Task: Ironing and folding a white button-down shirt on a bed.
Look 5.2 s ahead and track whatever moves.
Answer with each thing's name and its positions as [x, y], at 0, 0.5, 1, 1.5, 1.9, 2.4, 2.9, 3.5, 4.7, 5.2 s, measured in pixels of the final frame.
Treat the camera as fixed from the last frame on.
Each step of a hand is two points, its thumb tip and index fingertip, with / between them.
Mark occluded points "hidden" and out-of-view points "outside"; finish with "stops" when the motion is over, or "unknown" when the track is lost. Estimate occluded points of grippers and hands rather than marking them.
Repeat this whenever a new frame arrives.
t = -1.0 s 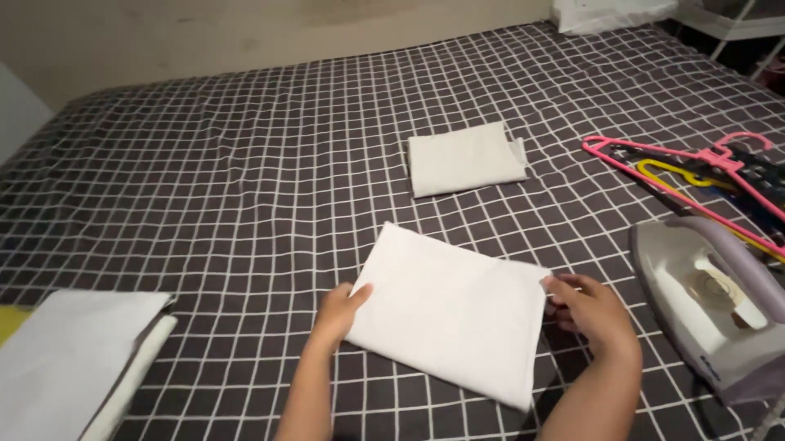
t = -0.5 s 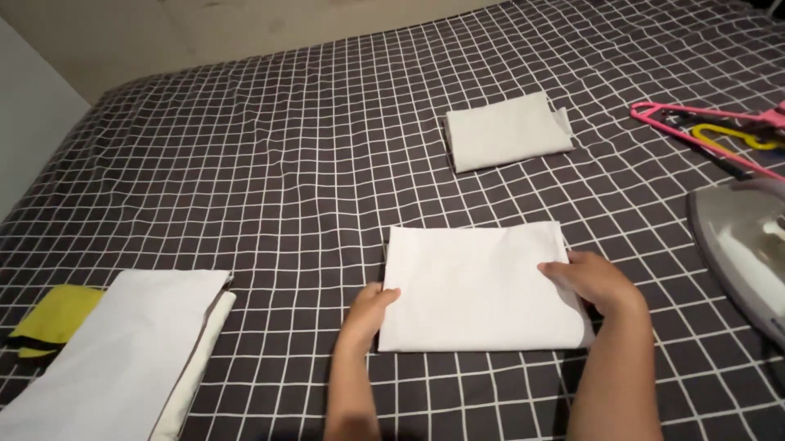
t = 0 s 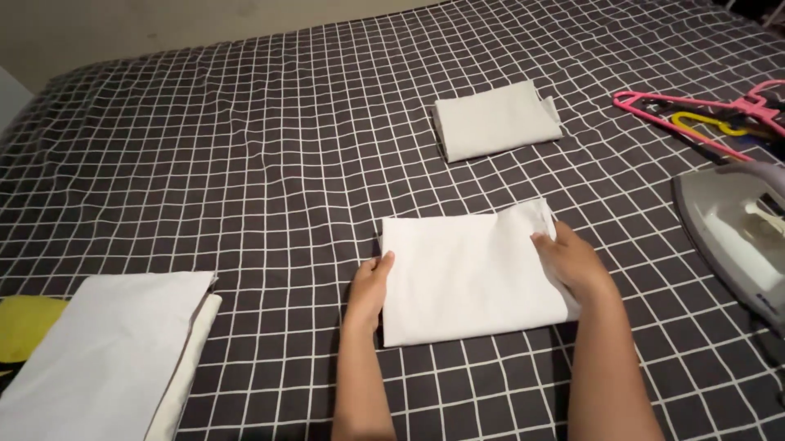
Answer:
folded white shirt: [472, 274] [448, 275] [455, 269] stops
left hand: [390, 254]/[390, 262] [363, 272]/[357, 265] [428, 261]/[421, 235] [430, 257]/[419, 236] [389, 257]/[369, 241] [390, 258]/[371, 241] [401, 254]/[379, 236] [433, 259]/[415, 237] [397, 258]/[377, 239] [396, 276]/[374, 256]
right hand: [535, 236]/[535, 239] [510, 231]/[530, 228] [439, 262]/[434, 231] [453, 252]/[472, 219] [472, 238]/[499, 209] [426, 271]/[435, 236] [464, 246]/[485, 215] [464, 246]/[482, 216] [473, 244]/[510, 211] [491, 257]/[533, 226]

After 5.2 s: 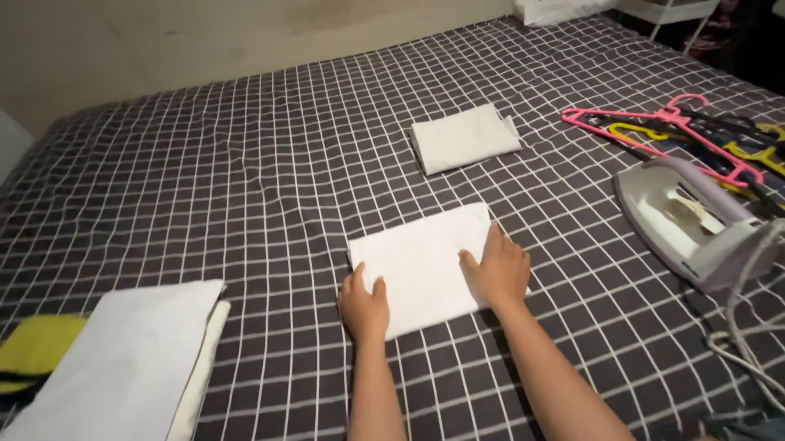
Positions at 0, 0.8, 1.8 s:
folded white shirt: [432, 269] [430, 265] [427, 254]
left hand: [380, 280]/[359, 264] [371, 312]/[358, 298] [371, 268]/[376, 274]
right hand: [462, 255]/[496, 226] [487, 269]/[505, 269] [487, 255]/[500, 251]

